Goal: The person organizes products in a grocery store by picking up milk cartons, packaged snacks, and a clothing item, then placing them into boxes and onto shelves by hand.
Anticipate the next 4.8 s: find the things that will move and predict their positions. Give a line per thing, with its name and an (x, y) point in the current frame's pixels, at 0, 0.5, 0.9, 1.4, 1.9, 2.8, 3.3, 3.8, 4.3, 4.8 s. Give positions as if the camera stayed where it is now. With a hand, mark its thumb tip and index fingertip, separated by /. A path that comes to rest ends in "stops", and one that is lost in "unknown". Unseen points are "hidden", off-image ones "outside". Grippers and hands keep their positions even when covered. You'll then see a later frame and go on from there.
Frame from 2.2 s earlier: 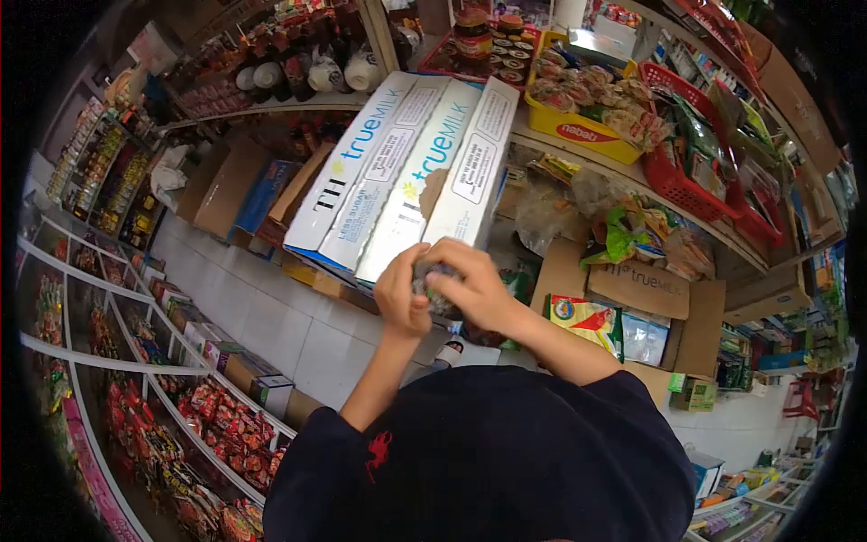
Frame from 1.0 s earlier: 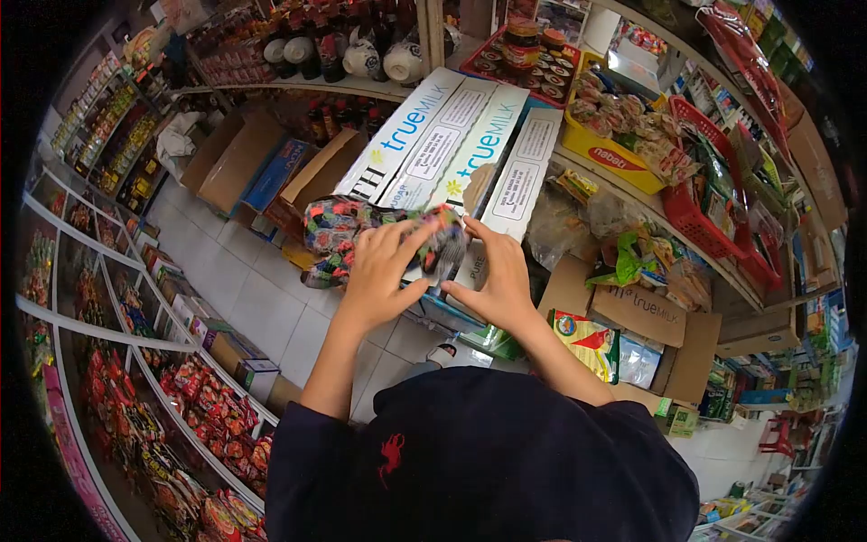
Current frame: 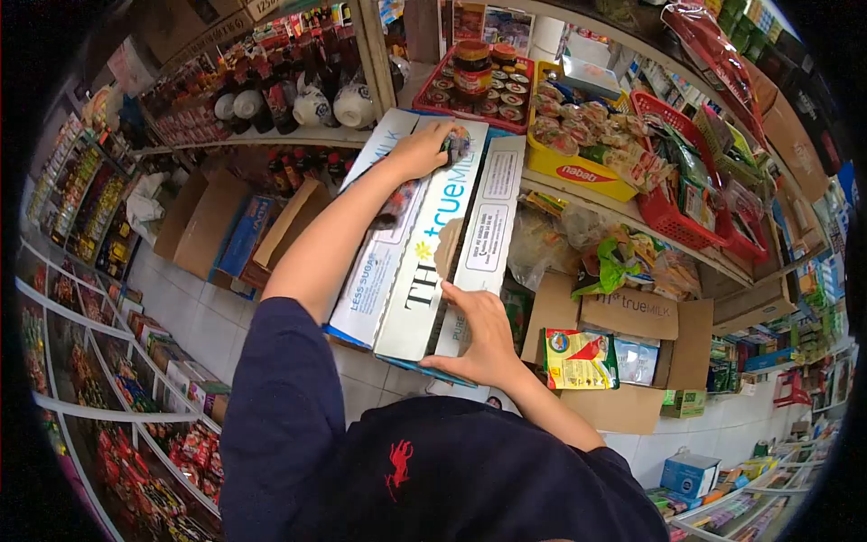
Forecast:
multicolored patterned cloth: (423, 173) (411, 150) (382, 258) (380, 345) (408, 250) (376, 292) (366, 320) (413, 173) (384, 258) (587, 301)
left hand: (446, 154)/(459, 131) (450, 144)/(469, 126) (452, 266)/(472, 249) (398, 351)/(414, 320) (431, 173)/(438, 157) (435, 238)/(455, 214) (425, 299)/(440, 277) (462, 139)/(476, 122) (453, 227)/(483, 205) (606, 379)/(602, 292)
right hand: (426, 361)/(447, 284) (427, 363)/(446, 286) (428, 362)/(461, 274) (434, 355)/(460, 277) (439, 345)/(453, 282) (437, 345)/(461, 274) (438, 345)/(463, 274) (441, 341)/(462, 277) (441, 343)/(451, 282) (523, 333)/(588, 268)

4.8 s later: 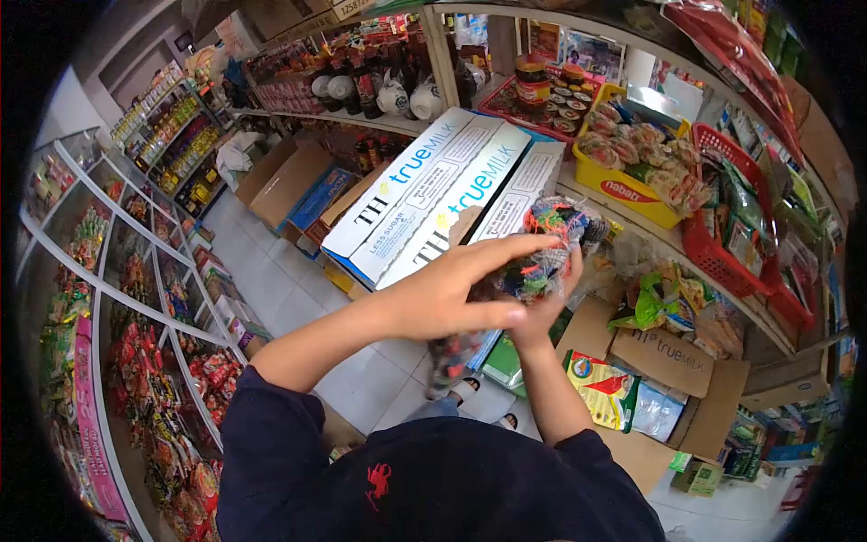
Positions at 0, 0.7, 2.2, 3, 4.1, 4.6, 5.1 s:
multicolored patterned cloth: (539, 257) (498, 302) (479, 337) (477, 339) (501, 307) (522, 267) (542, 233)
left hand: (522, 321)/(544, 242) (467, 294)/(467, 281) (488, 312)/(485, 287) (474, 298)/(461, 276) (441, 302)/(438, 278) stops
right hand: (487, 287)/(561, 239) (490, 311)/(508, 288) (461, 347)/(490, 305) (467, 343)/(487, 315) (502, 288)/(519, 275) (525, 243)/(540, 233) (547, 209)/(554, 205)

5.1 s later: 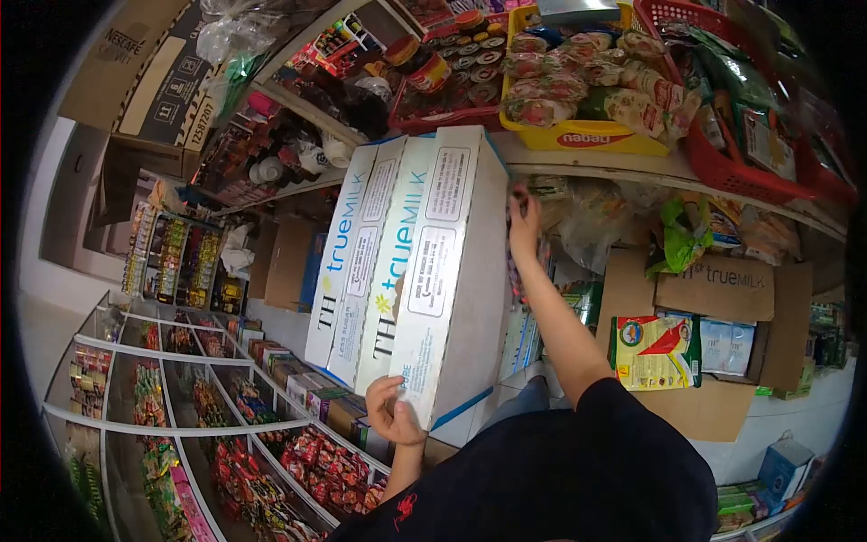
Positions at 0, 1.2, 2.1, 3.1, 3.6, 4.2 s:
multicolored patterned cloth: (518, 230) (515, 307) (427, 453) (428, 419) (397, 431) (377, 432)
left hand: (400, 403)/(391, 388) (358, 408)/(360, 370) unknown
right hand: (510, 201)/(518, 190) (507, 284)/(513, 267) (435, 462)/(418, 436) (438, 413)/(436, 407) (414, 431)/(401, 431) (389, 430)/(376, 427)

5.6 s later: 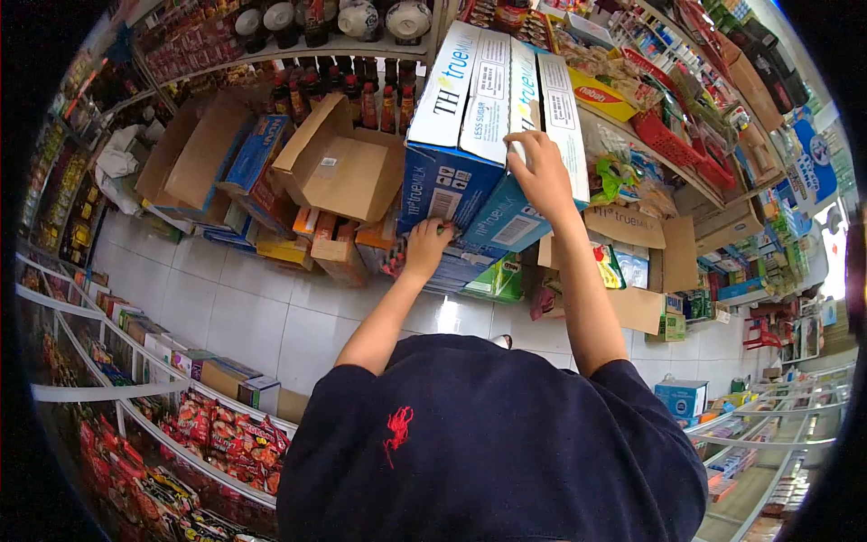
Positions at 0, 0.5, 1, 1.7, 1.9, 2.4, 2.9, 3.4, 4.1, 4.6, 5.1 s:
multicolored patterned cloth: (404, 251) (419, 174) (403, 291) (531, 285) (572, 285) (638, 319) (641, 323) (636, 281) (631, 290) (639, 276) (664, 260)
yellow and red food packet: (604, 267) (604, 267) (604, 267) (604, 267) (604, 267) (604, 267) (604, 267) (595, 259) (633, 243) (630, 251) (639, 240)
left hand: (447, 236)/(450, 232) (424, 187)/(429, 181) (414, 268)/(416, 261) (532, 284)/(529, 268) (574, 278)/(569, 260) (647, 314)/(644, 306) (590, 289)/(587, 292) (567, 270)/(563, 276) (622, 255)/(619, 259) (609, 256)/(602, 262) (621, 256)/(619, 259)
right hand: (512, 157)/(510, 142) (517, 157)/(517, 142) (515, 154)/(517, 141) (529, 308)/(545, 256) (568, 298)/(584, 253) (626, 323)/(636, 305) (637, 325)/(644, 313) (638, 280)/(640, 271) (633, 293)/(628, 277) (642, 269)/(643, 259) (670, 250)/(663, 246)

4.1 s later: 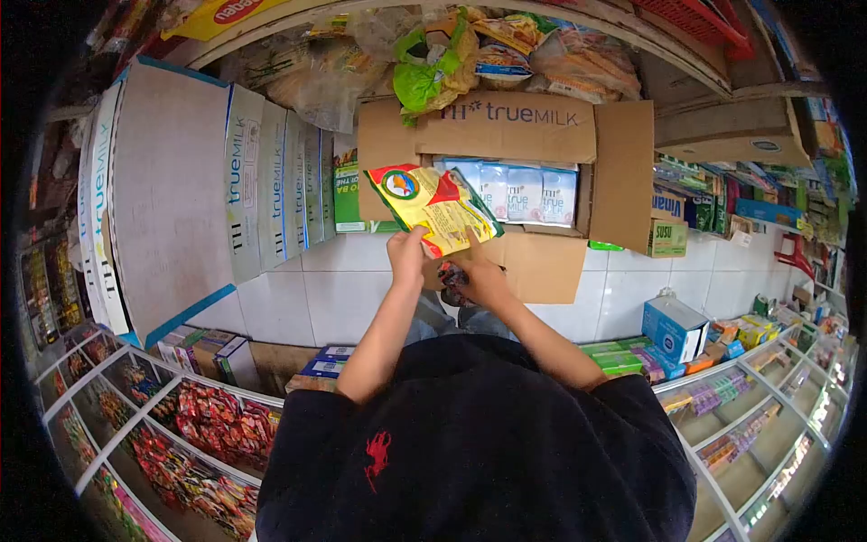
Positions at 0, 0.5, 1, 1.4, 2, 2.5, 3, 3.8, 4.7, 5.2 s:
multicolored patterned cloth: (454, 280) (476, 252) (518, 232) (508, 236) (521, 215) (540, 231) (622, 64) outside (493, 138) (503, 243)
yellow and red food packet: (433, 207) (444, 212) (484, 179) (488, 165) (517, 123) (539, 108) hidden hidden outside outside
left hand: (424, 227)/(421, 231) (403, 229)/(413, 228) (464, 204)/(475, 199) (458, 199)/(464, 192) (473, 185)/(474, 172) (477, 185)/(480, 169) (378, 160)/(407, 137) (333, 257)/(347, 247) (365, 254)/(375, 252) (379, 211)/(374, 210)
right hand: (462, 283)/(449, 257) (492, 234)/(496, 213) (534, 210)/(534, 191) (508, 233)/(509, 206) (536, 198)/(532, 182) (565, 220)/(561, 190) outside unknown

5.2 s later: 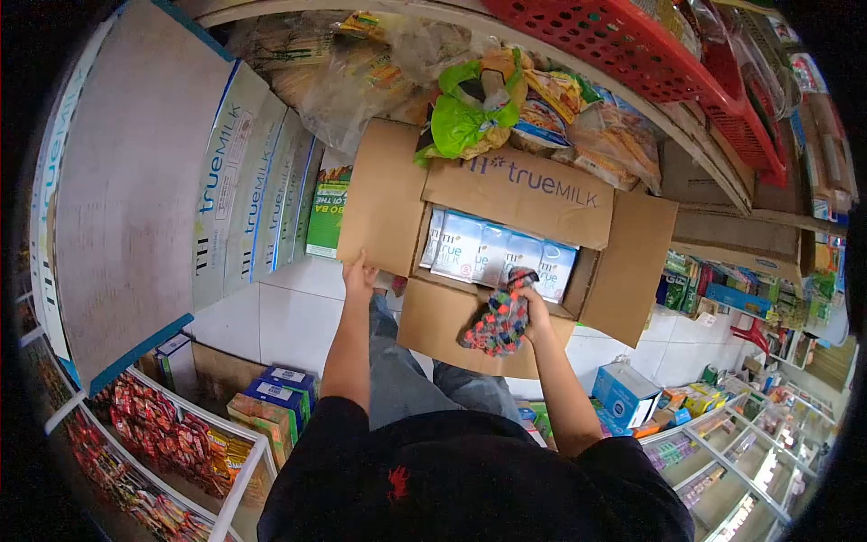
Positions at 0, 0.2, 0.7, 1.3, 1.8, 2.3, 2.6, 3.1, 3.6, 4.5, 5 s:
multicolored patterned cloth: (499, 318) (494, 286) (425, 260) (374, 285) (371, 285) (378, 286) (437, 296) (461, 287) (470, 296) (381, 282) (440, 305)
brown TH true milk cardboard box: (501, 253) (501, 253) (501, 253) (501, 253) (501, 253) (507, 255) (513, 259) (514, 263) (514, 265) (500, 258) (516, 232)
left hand: (365, 251)/(358, 247) (363, 255)/(356, 249) (437, 267)/(413, 240) (354, 276)/(352, 270) (351, 275)/(356, 270) (385, 295)/(380, 264) (435, 308)/(453, 275) (458, 291)/(476, 259) (454, 305)/(473, 277) (365, 289)/(376, 251) (426, 311)/(447, 270)
right hand: (516, 290)/(508, 287) (512, 259)/(508, 252) (423, 255)/(422, 228) (483, 119)/(501, 87) (608, 84)/(620, 79) (461, 210)/(462, 186) (450, 229)/(453, 204) (551, 325)/(560, 307) (545, 353)/(550, 349) (558, 223)/(552, 223) (587, 132)/(581, 123)

